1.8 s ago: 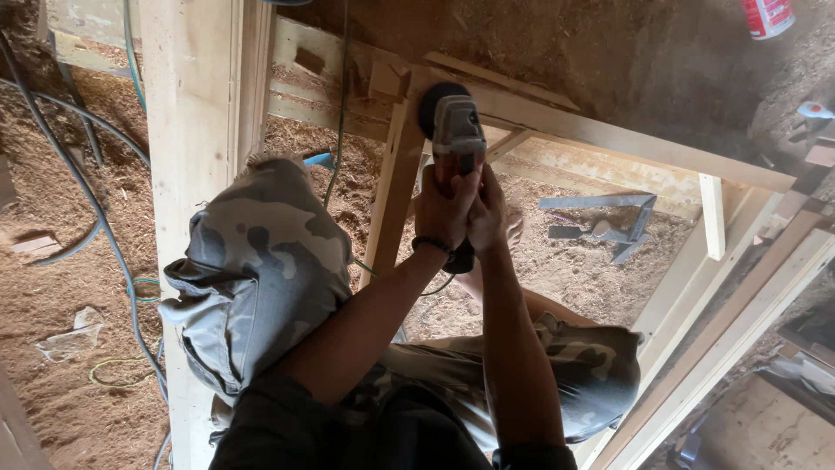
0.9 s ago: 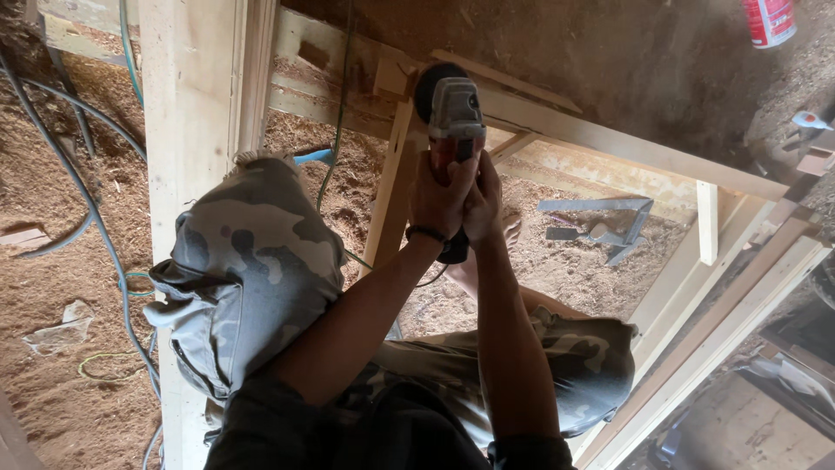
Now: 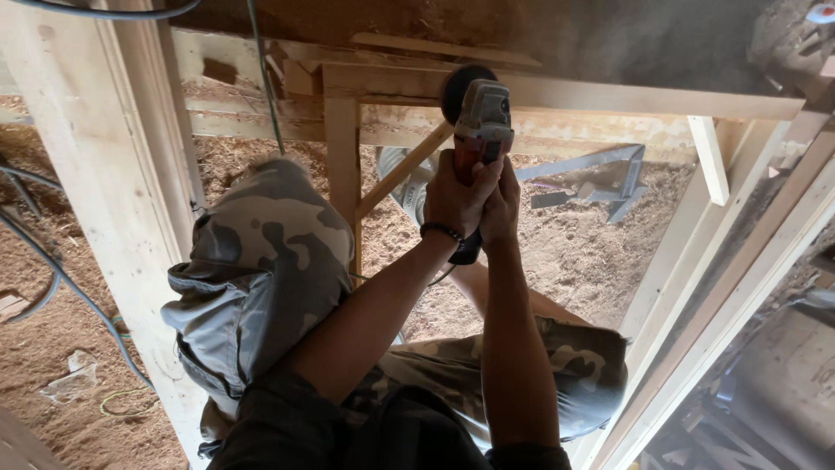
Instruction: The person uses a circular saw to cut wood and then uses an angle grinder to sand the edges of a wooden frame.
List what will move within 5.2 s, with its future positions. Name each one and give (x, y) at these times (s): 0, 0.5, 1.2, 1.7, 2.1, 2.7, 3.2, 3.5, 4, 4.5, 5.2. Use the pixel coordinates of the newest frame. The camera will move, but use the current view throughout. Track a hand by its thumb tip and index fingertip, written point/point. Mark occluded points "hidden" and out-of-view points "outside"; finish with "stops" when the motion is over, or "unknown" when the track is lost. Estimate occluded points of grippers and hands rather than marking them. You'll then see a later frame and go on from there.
red and grey angle grinder: (478, 146) (567, 152) (467, 151) (373, 150) (382, 157) (376, 153) (368, 138) (408, 138) (545, 150) (659, 164) (527, 157)
left hand: (501, 170)/(470, 172) (598, 175)/(557, 174) (494, 174)/(463, 173) (392, 174)/(380, 182) (400, 179)/(386, 185) (394, 176)/(381, 184) (385, 159)/(373, 169) (430, 160)/(407, 167) (569, 169)/(533, 170) (699, 188)/(637, 177) (557, 180)/(522, 181)
right hand: (482, 173)/(480, 168) (561, 175)/(555, 166) (474, 166)/(471, 161) (380, 172)/(387, 159) (393, 175)/(395, 167) (390, 175)/(395, 167) (381, 159)/(385, 151) (419, 163)/(421, 160) (548, 170)/(536, 165) (625, 179)/(609, 172) (533, 170)/(523, 166)

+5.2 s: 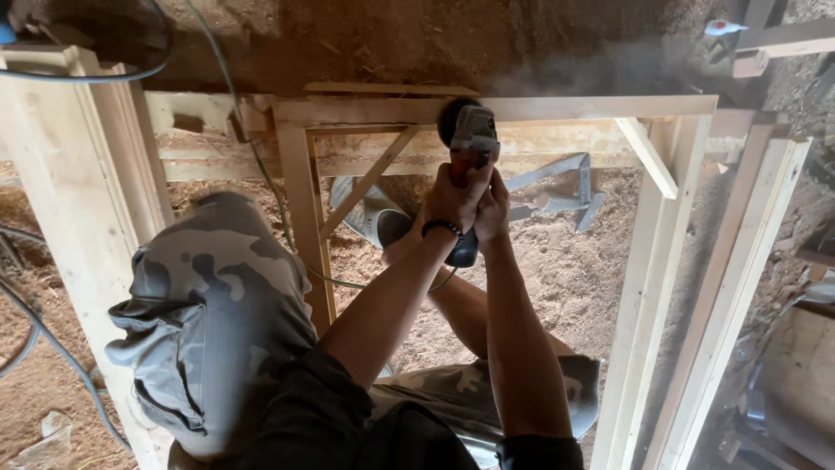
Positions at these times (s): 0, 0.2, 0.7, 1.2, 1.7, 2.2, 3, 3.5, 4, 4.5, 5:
red and grey angle grinder: (470, 163) (432, 166) (367, 169) (368, 168) (442, 166) (519, 161) (330, 171) (330, 171) (315, 162) (330, 161) (330, 168)
left hand: (491, 173)/(467, 184) (450, 176)/(431, 186) (378, 178)/(370, 192) (378, 179)/(369, 192) (459, 174)/(440, 185) (542, 172)/(510, 180) (344, 180)/(340, 195) (339, 176)/(336, 192) (322, 165)/(324, 184) (338, 168)/(337, 185) (333, 180)/(334, 192)
right hand: (481, 177)/(473, 177) (448, 180)/(441, 178) (384, 180)/(387, 179) (382, 180)/(385, 176) (454, 178)/(450, 184) (526, 176)/(514, 173) (340, 183)/(350, 178) (345, 182)/(352, 178) (335, 174)/(341, 169) (347, 176)/(352, 174) (350, 184)/(355, 184)

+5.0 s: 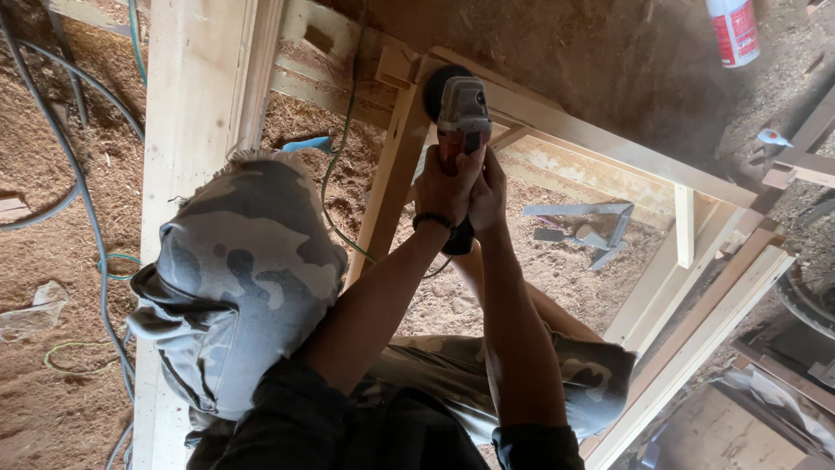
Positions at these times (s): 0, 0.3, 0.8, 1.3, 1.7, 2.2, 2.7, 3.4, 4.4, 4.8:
red and grey angle grinder: (461, 142) (471, 145) (526, 161) (619, 192) (684, 216) (619, 195) (524, 166) (462, 150) (442, 150) (435, 184)
left hand: (479, 158)/(459, 166) (492, 162)/(467, 170) (552, 179)/(519, 180) (653, 210)/(612, 207) (730, 237)/(677, 225) (655, 215)/(614, 211) (553, 180)/(521, 183) (485, 165)/(459, 174) (467, 169)/(439, 181) (456, 200)/(432, 207)
right hand: (465, 163)/(464, 163) (475, 165)/(474, 165) (530, 181)/(520, 179) (614, 211)/(596, 211) (653, 223)/(636, 220) (607, 212)/(592, 207) (530, 180)/(518, 175) (467, 164)/(464, 160) (445, 166)/(446, 163) (437, 199)/(436, 193)

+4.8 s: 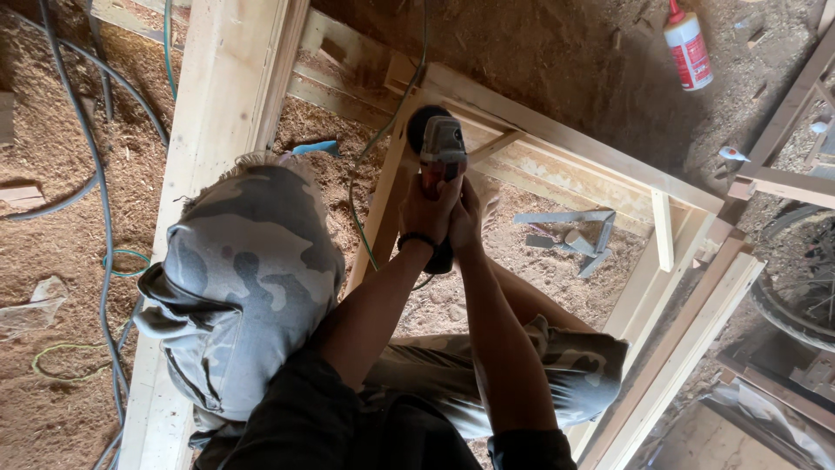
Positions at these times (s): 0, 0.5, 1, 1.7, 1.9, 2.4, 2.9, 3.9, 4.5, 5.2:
red and grey angle grinder: (440, 172) (439, 211) (446, 150) (460, 134) (468, 136) (458, 122) (522, 161) (479, 146) (453, 127) (518, 160)
left hand: (461, 183)/(437, 195) (452, 225)/(436, 227) (470, 163)/(444, 172) (480, 145)/(456, 157) (487, 145)/(460, 158) (481, 128)/(456, 146) (513, 155)/(485, 147) (499, 152)/(473, 151) (480, 135)/(453, 140) (548, 168)/(511, 171)
right hand: (441, 188)/(440, 184) (440, 221)/(440, 217) (447, 170)/(447, 165) (464, 155)/(462, 158) (471, 159)/(467, 162) (463, 144)/(463, 151) (524, 175)/(519, 174) (474, 153)/(472, 162) (455, 145)/(453, 144) (518, 172)/(508, 180)

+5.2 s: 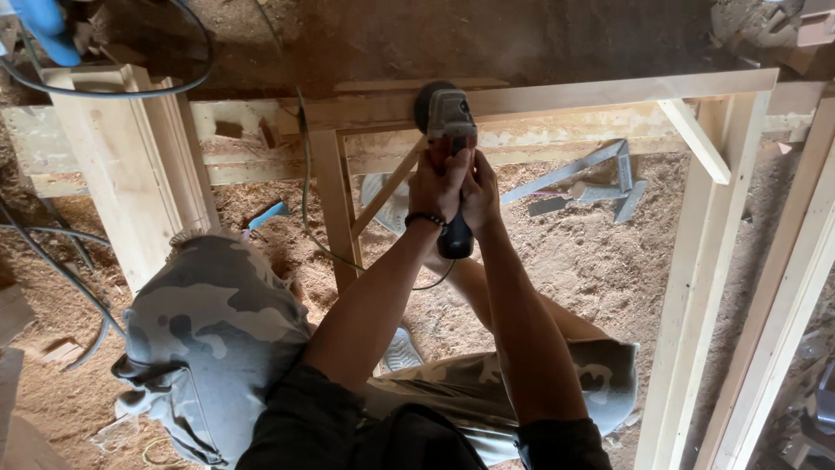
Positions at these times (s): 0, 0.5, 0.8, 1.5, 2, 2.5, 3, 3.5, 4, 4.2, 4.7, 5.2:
red and grey angle grinder: (450, 153) (536, 158) (554, 157) (512, 154) (598, 191) (613, 177) (486, 165) (533, 157) (614, 140) (648, 138) (738, 126) (777, 127)
green power cord: (305, 215) (305, 215) (314, 217) (347, 263) (412, 255) (455, 286) (637, 127) stops
left hand: (470, 157)/(447, 169) (549, 160)/(514, 161) (341, 128)/(293, 129) (279, 145)/(278, 149) (427, 214)/(399, 171) (505, 238)/(492, 237) (516, 162)/(489, 167) (559, 151)/(523, 162) (656, 137)/(609, 146) (697, 133)/(643, 140) (790, 127)/(723, 132) (833, 124)/(755, 128)
right hand: (461, 162)/(460, 171) (548, 165)/(535, 167) (557, 157)/(554, 150) (506, 148)/(508, 150) (602, 185)/(605, 184) (590, 163)/(606, 166) (477, 170)/(477, 163) (519, 177)/(522, 169) (611, 141)/(602, 138) (632, 151)/(632, 143) (722, 139)/(706, 140) (774, 138)/(750, 136)

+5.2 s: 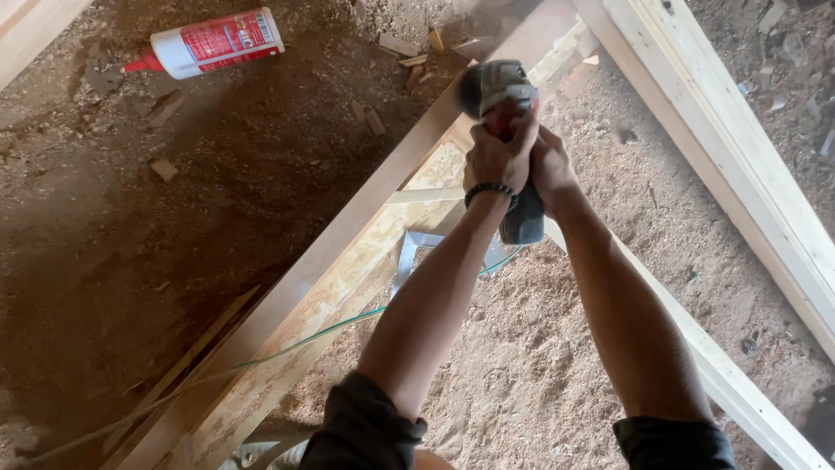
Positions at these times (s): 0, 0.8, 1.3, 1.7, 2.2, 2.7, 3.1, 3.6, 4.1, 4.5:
red and grey angle grinder: (508, 134) (511, 138) (452, 209) (450, 231) (501, 145) (485, 150) (489, 167) (509, 143) (495, 155) (491, 156)
left hand: (534, 119)/(494, 142) (541, 124)/(497, 146) (473, 199)/(448, 215) (463, 221)/(440, 227) (528, 134)/(490, 157) (509, 138)/(478, 158) (511, 156)/(480, 175) (539, 131)/(499, 152) (520, 145)/(487, 165) (516, 143)/(484, 164)
right hand: (518, 142)/(500, 149) (516, 142)/(506, 153) (466, 217)/(460, 221) (457, 244)/(451, 239) (514, 153)/(510, 163) (501, 149)/(491, 165) (502, 174)/(499, 186) (523, 152)/(513, 166) (506, 166)/(500, 178) (501, 163)/(500, 174)

